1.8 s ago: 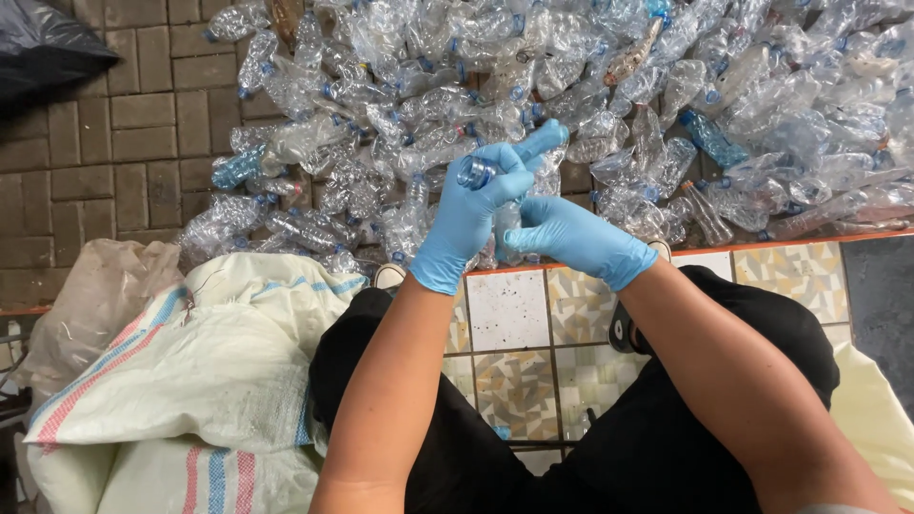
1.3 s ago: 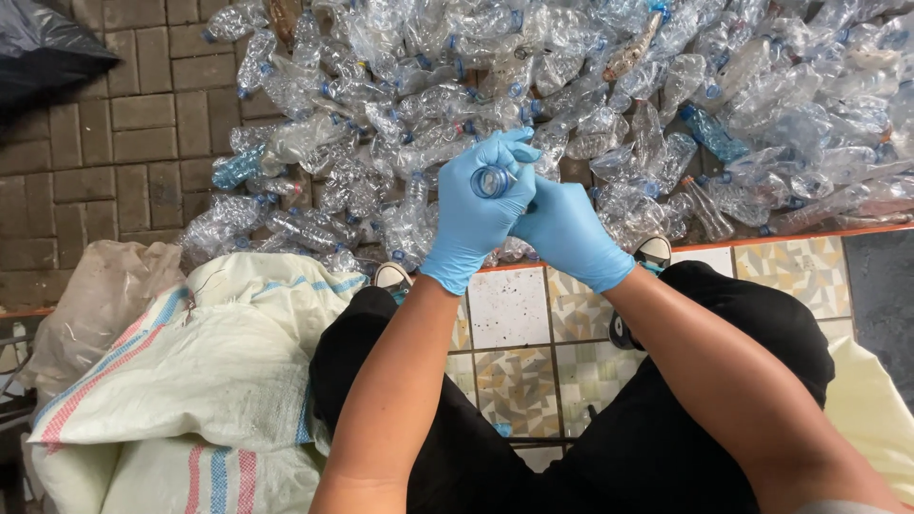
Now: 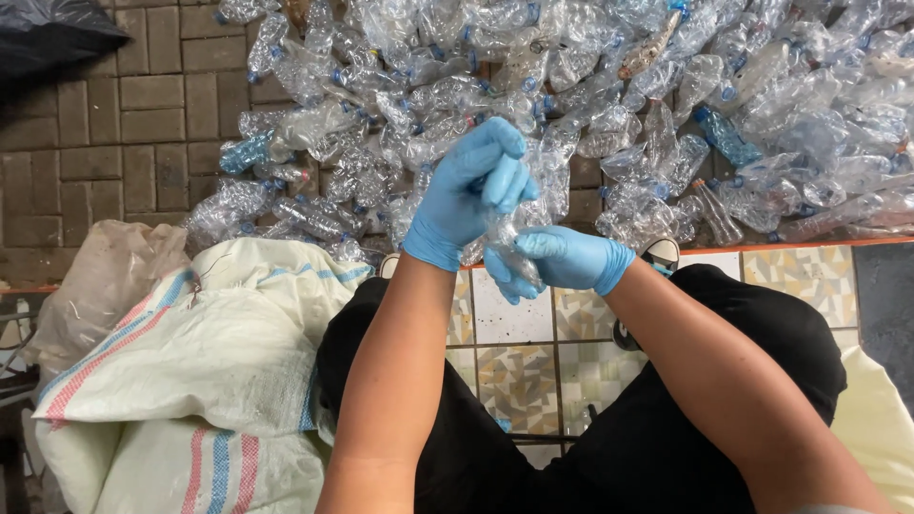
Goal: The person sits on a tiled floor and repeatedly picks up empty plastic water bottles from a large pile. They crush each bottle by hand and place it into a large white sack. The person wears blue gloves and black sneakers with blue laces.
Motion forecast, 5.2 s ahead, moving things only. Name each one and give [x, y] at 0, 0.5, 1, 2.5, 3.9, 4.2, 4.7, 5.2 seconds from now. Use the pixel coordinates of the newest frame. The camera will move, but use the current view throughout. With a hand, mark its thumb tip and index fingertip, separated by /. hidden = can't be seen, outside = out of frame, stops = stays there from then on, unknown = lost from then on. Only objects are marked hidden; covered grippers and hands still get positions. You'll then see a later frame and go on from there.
clear plastic bottle with blue neck ring: [506, 228] [508, 201] [502, 199] [499, 214] [731, 129] outside [801, 458] hidden
left hand: [498, 152]/[525, 144] [499, 121]/[523, 122] [473, 122]/[497, 118] [516, 155]/[535, 132] [514, 117]/[518, 79] [520, 147]/[516, 102] [527, 205]/[497, 133] [508, 217]/[482, 174]
right hand: [511, 242]/[504, 274] [483, 230]/[504, 221] [507, 200]/[515, 211] [497, 244]/[502, 255] [726, 172]/[744, 190] outside [820, 484]/[862, 480] [867, 410]/[874, 398]

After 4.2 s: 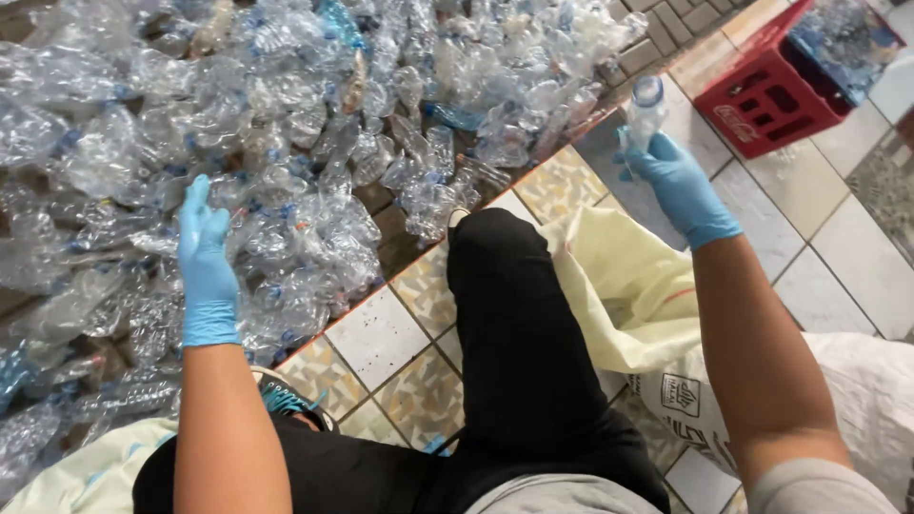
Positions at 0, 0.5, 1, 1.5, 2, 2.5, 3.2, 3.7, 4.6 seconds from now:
clear plastic bottle with blue neck ring: [643, 121] [617, 302] hidden hidden hidden hidden hidden hidden hidden
clear crumpled plastic bottle: hidden hidden hidden hidden hidden hidden [348, 264] [288, 233] [271, 254]
left hand: [221, 213]/[202, 180] [266, 253]/[203, 212] [262, 272]/[226, 250] [189, 271]/[172, 252] [220, 309]/[198, 286] [308, 353]/[286, 315] [304, 312]/[251, 231] [282, 231]/[267, 192] [239, 227]/[225, 212]
right hand: [623, 155]/[617, 144] [634, 310]/[656, 289] [621, 243]/[622, 233] [442, 130]/[443, 120] [317, 221]/[317, 207] [254, 262]/[224, 228] [322, 245]/[335, 244] [305, 204]/[299, 246] [294, 290]/[321, 270]

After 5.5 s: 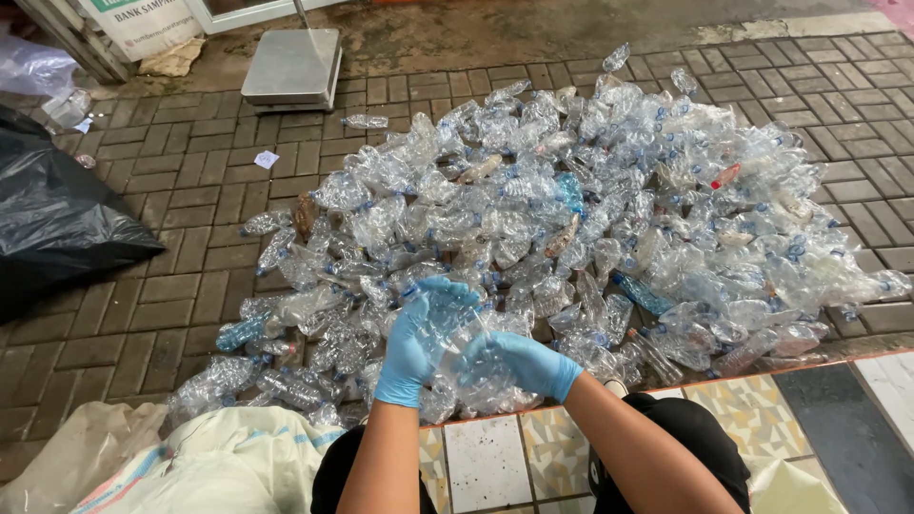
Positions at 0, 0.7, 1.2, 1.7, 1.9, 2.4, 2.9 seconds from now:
clear crumpled plastic bottle: [451, 331] [462, 333] [466, 339] [465, 360] [462, 362] [464, 348] [463, 356]
left hand: [428, 295]/[442, 285] [457, 290]/[460, 290] [460, 304]/[469, 298] [466, 331]/[476, 319] [457, 313]/[469, 306] [464, 300]/[466, 310] [459, 307]/[474, 295]
right hand: [489, 335]/[467, 349] [459, 367]/[466, 368] [477, 355]/[462, 335] [475, 376]/[453, 387] [472, 379]/[448, 378] [447, 385]/[480, 369] [466, 395]/[451, 386]

